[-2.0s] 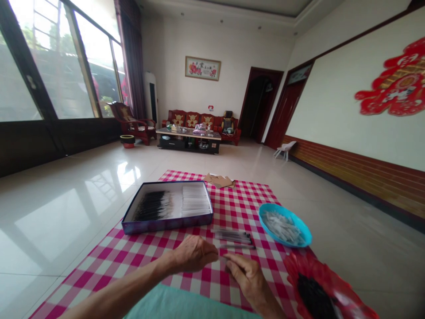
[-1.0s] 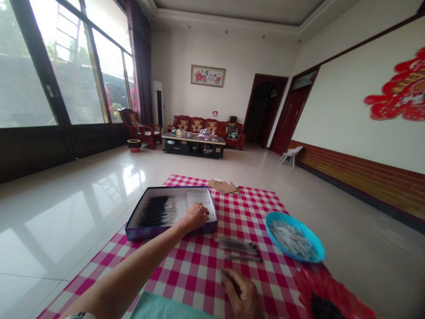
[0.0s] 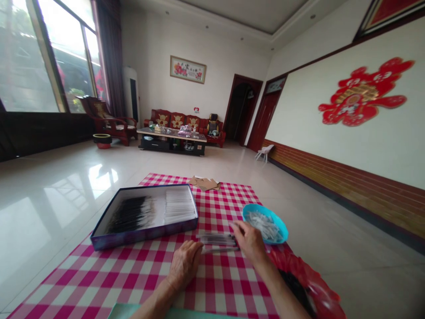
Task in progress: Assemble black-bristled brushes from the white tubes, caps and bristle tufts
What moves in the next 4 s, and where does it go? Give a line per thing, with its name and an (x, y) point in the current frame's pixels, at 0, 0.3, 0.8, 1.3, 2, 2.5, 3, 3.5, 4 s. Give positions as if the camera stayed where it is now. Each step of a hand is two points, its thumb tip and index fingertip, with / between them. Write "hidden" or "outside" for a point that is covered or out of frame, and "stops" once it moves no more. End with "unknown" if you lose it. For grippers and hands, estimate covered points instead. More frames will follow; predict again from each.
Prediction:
translucent white tube: (216, 250) (215, 249) (209, 251) (208, 255) (200, 259) (195, 259) stops
small clear cap: (233, 225) (255, 216) hidden hidden hidden hidden hidden hidden hidden
small black tip: hidden hidden hidden hidden hidden (219, 257) (220, 259) (220, 256) (239, 248)
left hand: (199, 247)/(204, 248) (199, 247)/(204, 247) (198, 247)/(203, 247) (208, 257)/(212, 254) (212, 259)/(212, 261) (211, 257)/(207, 263) (211, 258)/(207, 264) (211, 259)/(207, 264) (209, 256)/(208, 259)
right hand: (235, 226)/(231, 225) (256, 215)/(254, 213) (232, 250)/(226, 250) (223, 254)/(221, 252) (224, 254)/(221, 262) (220, 260)/(218, 250) (221, 260)/(218, 256) (221, 257)/(218, 258) (242, 252)/(239, 246)

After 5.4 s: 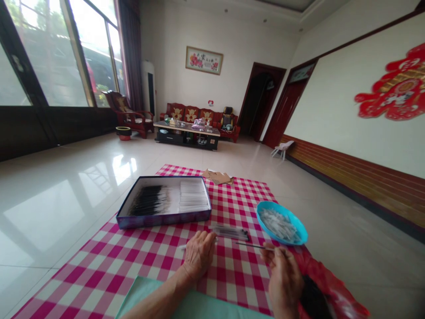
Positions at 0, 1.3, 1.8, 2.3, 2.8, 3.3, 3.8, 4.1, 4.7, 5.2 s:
translucent white tube: (199, 244) hidden (161, 207) (215, 240) (220, 250) (222, 251) (219, 260) (222, 252) (221, 260) (221, 254)
small clear cap: hidden hidden hidden hidden hidden (235, 251) (237, 254) (240, 249) (264, 243) (267, 230)
right hand: (278, 250)/(271, 248) (239, 249)/(236, 245) (238, 250)/(234, 246) (238, 252)/(228, 249) (235, 252)/(231, 250) (240, 251)/(237, 247) (240, 254)/(236, 248) (240, 251)/(237, 247) (270, 242)/(263, 239) (264, 230)/(263, 226)

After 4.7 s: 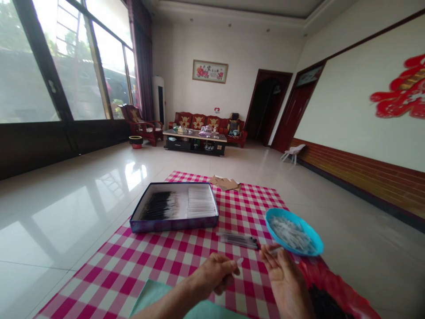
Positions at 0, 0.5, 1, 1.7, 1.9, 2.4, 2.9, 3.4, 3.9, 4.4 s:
translucent white tube: (229, 267) (229, 261) (229, 261) (215, 220) (200, 195) hidden hidden hidden hidden hidden
translucent white tube: hidden hidden hidden hidden hidden hidden (238, 249) (235, 254) (228, 254) (221, 253)
small clear cap: (273, 251) (277, 238) (286, 225) hidden hidden hidden hidden hidden hidden hidden
left hand: (239, 257)/(239, 273) (234, 262)/(235, 269) (232, 262)/(234, 268) (215, 221)/(217, 220) (204, 195)/(204, 195) (216, 199)/(217, 199) (239, 251)/(237, 251) (235, 255)/(237, 259) (238, 257)/(238, 259) (236, 255)/(232, 259)
right hand: (279, 250)/(273, 247) (273, 238)/(273, 233) (287, 224)/(285, 222) (246, 263)/(242, 257) (246, 262)/(241, 256) (247, 261)/(243, 256) (257, 259)/(253, 252) (264, 256)/(259, 251) (250, 256)/(246, 260) (247, 253)/(243, 255)

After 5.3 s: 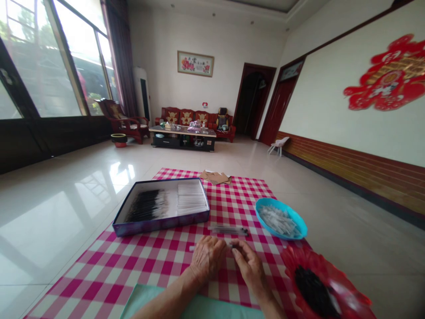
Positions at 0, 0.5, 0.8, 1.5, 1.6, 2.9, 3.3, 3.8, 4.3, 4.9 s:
translucent white tube: (211, 247) (211, 247) (211, 248) (211, 249) (211, 248) (209, 249) (211, 248) (211, 246) (202, 246) (205, 248)
thin black refill: hidden hidden hidden hidden hidden hidden hidden hidden (243, 241) (236, 248)
small black tip: (232, 246) (233, 246) (234, 247) (234, 246) (235, 247) (240, 242) (294, 257) hidden hidden hidden
left hand: (226, 247)/(222, 253) (226, 247)/(223, 253) (226, 247)/(222, 253) (226, 247)/(223, 254) (226, 247)/(223, 254) (224, 245)/(224, 249) (224, 246)/(228, 245) (225, 248)/(230, 246) (219, 242)/(221, 243) (226, 255)/(227, 255)
right hand: (235, 248)/(233, 240) (235, 248)/(233, 239) (237, 244)/(233, 246) (236, 245)/(233, 247) (236, 245)/(233, 246) (242, 245)/(240, 239) (296, 259)/(293, 257) (235, 245)/(232, 242) (269, 238)/(263, 237) (252, 241)/(250, 242)

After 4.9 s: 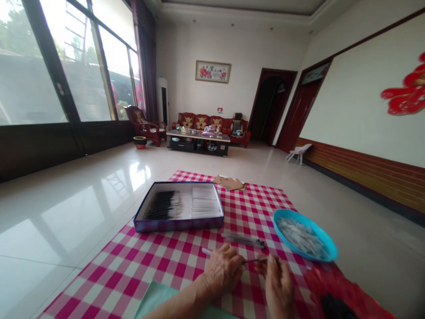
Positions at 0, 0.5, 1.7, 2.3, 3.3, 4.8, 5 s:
translucent white tube: (218, 255) (172, 211) (234, 248) (234, 256) (232, 258) (205, 194) (207, 196)
thin black refill: (251, 261) (196, 208) hidden hidden hidden hidden hidden
small clear cap: hidden hidden (243, 267) (250, 257) (288, 226) hidden hidden
left hand: (240, 266)/(242, 266) (192, 210)/(194, 213) (234, 226)/(234, 221) (242, 261)/(244, 262) (233, 256)/(234, 267) (209, 197)/(210, 198) (211, 198)/(212, 197)
right hand: (270, 255)/(268, 256) (266, 256)/(263, 249) (249, 260)/(239, 267) (255, 256)/(251, 252) (288, 224)/(284, 228) unknown

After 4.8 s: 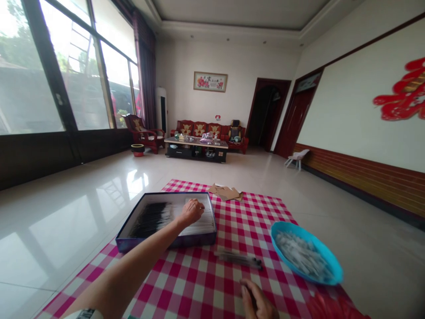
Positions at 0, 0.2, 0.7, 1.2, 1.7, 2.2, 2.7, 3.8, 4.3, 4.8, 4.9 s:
translucent white tube: hidden hidden hidden (238, 263) (225, 285) (226, 285) (226, 286) (227, 285) (226, 286) (221, 287) (221, 287)
small black tip: hidden hidden hidden hidden hidden hidden hidden (247, 288) (250, 289) (257, 285) (257, 282)
left hand: (202, 209)/(204, 210) (204, 210)/(205, 209) (236, 254)/(233, 255) (236, 261)/(235, 263) (236, 286)/(238, 290) (237, 290)/(237, 297) (238, 289)/(236, 297) stops

